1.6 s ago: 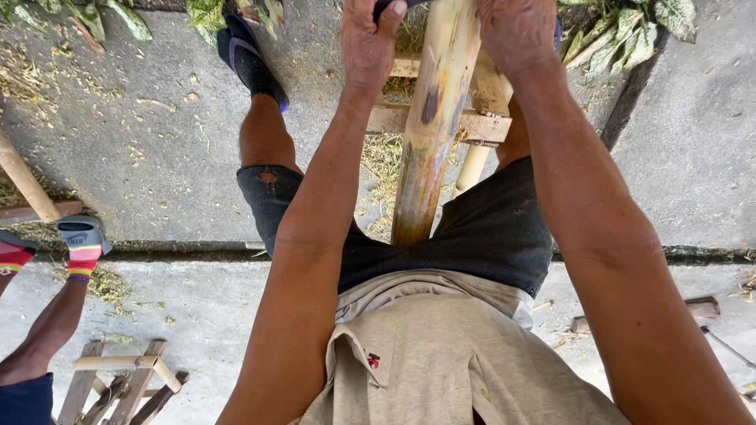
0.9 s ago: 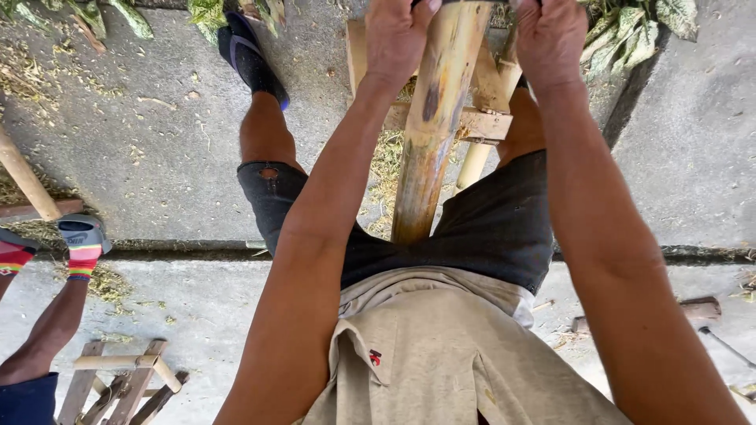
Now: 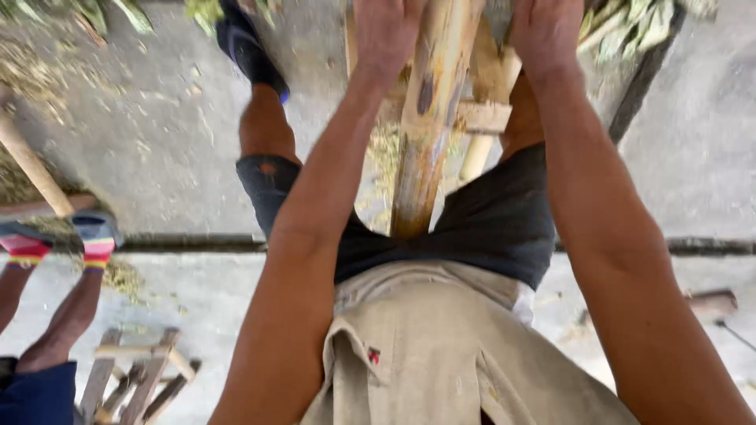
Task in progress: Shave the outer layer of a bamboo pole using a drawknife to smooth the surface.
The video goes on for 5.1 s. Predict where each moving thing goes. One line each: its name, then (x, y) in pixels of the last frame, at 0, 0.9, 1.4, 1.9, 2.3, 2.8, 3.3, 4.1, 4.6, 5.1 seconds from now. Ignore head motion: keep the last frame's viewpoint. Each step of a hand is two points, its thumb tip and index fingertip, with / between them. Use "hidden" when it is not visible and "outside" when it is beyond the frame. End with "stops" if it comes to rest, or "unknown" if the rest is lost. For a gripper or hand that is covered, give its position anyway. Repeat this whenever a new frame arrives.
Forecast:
curved dark metal drawknife blade: hidden (463, 21) (457, 19) (464, 5) (459, 9) (448, 45) (465, 7) (455, 59) (460, 27) (459, 34)
left hand: (419, 2)/(417, 4) (430, 27)/(423, 16) (421, 31)/(411, 24) (432, 8)/outside (432, 1)/(421, 4) (420, 46)/(410, 39) (430, 11)/(420, 13) (423, 56)/(418, 50) (423, 48)/(416, 39) (428, 33)/(421, 29)
right hand: outside/(528, 7) (508, 31)/(515, 35) (508, 30)/(511, 33) (517, 21)/(514, 24) (516, 6)/(518, 15) (498, 53)/(505, 57) (518, 3)/(516, 16) (495, 63)/(497, 67) (500, 61)/(498, 63) (504, 46)/(507, 54)

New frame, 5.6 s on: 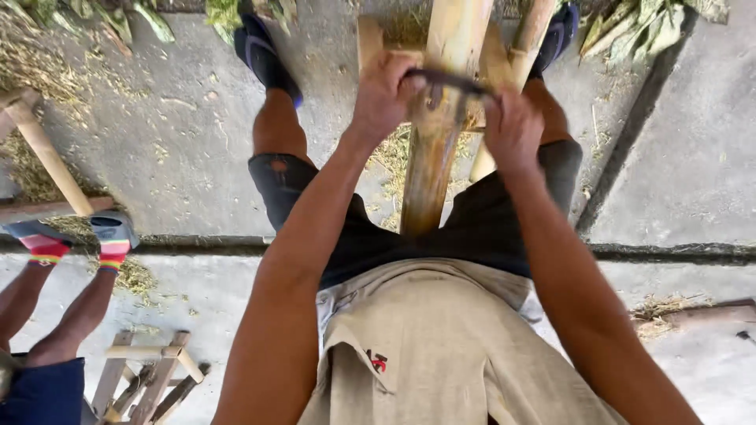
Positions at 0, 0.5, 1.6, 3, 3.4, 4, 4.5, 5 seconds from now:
curved dark metal drawknife blade: (449, 79) hidden (443, 81) (457, 39) (464, 3) outside (451, 22) (458, 9)
right hand: (489, 90)/(492, 92) (515, 29)/(513, 31) (493, 83)/(491, 78) (505, 9)/(496, 21) (504, 7)/(491, 14) outside/(496, 4) (500, 9)/(489, 17) (503, 3)/(493, 19)

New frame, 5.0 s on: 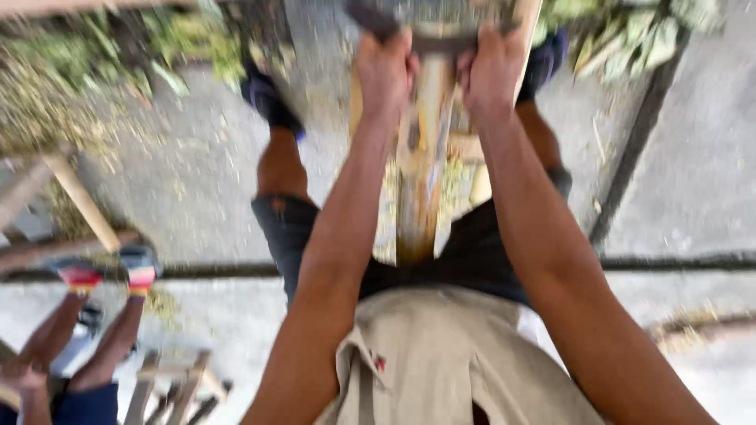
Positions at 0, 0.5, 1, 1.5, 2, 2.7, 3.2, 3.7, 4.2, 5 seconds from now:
curved dark metal drawknife blade: (437, 44) (440, 28) (434, 67) (431, 58) (433, 53) (432, 63) (436, 80) (431, 78) (429, 89) (428, 65)
left hand: (406, 47)/(399, 44) (406, 40)/(405, 45) (402, 58)/(396, 59) (398, 56)/(395, 65) (401, 58)/(400, 58) (402, 48)/(402, 48) (404, 33)/(399, 42) (402, 43)/(398, 49) stops
right hand: (483, 32)/(474, 50) (486, 27)/(477, 48) (479, 55)/(476, 45) (478, 39)/(474, 35) (479, 48)/(477, 46) (484, 36)/(480, 37) (485, 43)/(483, 43) (482, 50)/(475, 62) (473, 55)/(463, 81) (478, 42)/(475, 33)

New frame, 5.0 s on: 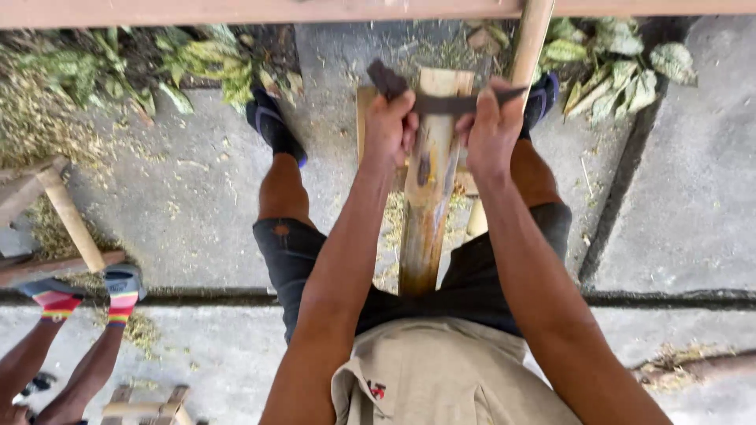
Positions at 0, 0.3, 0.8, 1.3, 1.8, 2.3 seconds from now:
curved dark metal drawknife blade: (441, 104) (442, 104) (452, 80) (436, 79) (371, 224) hidden
left hand: (412, 80)/(411, 89) (412, 77)/(411, 84) (419, 80)/(414, 87) (401, 61)/(402, 71) (358, 217)/(353, 215) (464, 237)/(465, 228)
right hand: (489, 87)/(486, 78) (491, 86)/(492, 73) (496, 77)/(494, 67) (501, 50)/(486, 64) (466, 239)/(467, 223) (479, 276)/(465, 259)

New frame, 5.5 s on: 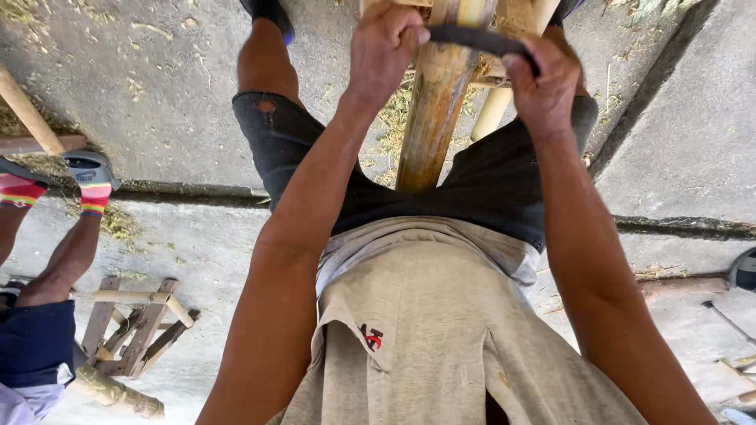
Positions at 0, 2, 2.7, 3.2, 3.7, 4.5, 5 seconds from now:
curved dark metal drawknife blade: (475, 39) (487, 24) (471, 55) (479, 54) (483, 25) (478, 44) (476, 73)
left hand: (422, 23)/(415, 32) (418, 11)/(424, 22) (415, 34)/(414, 43) (424, 39)/(423, 42) unknown
right hand: (510, 50)/(511, 48) (520, 31)/(525, 20) (507, 63)/(517, 53) (518, 58)/(525, 68) (528, 35)/(529, 33) (511, 55)/(516, 56) (511, 83)/(521, 78)

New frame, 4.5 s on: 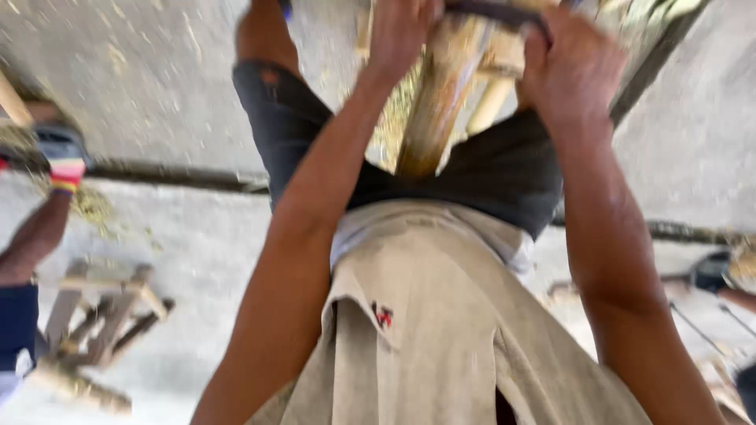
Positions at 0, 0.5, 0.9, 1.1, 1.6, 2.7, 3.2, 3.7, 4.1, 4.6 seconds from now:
curved dark metal drawknife blade: (496, 12) (493, 42) outside (490, 21) (493, 17) outside (489, 25) (492, 31) (491, 10) outside
left hand: (425, 8)/(426, 19) (434, 29)/(433, 39) outside (432, 7)/(431, 12) (428, 12)/(425, 23) outside (434, 19)/(425, 26) (436, 18)/(430, 23) outside/(427, 12) outside
right hand: (533, 23)/(538, 24) (531, 54)/(541, 49) (541, 4)/outside (528, 30)/(538, 30) (523, 35)/(530, 24) (538, 14)/(540, 12) (519, 41)/(523, 45) (518, 45)/(526, 40) (519, 35)/(530, 35) (540, 17)/(549, 22)

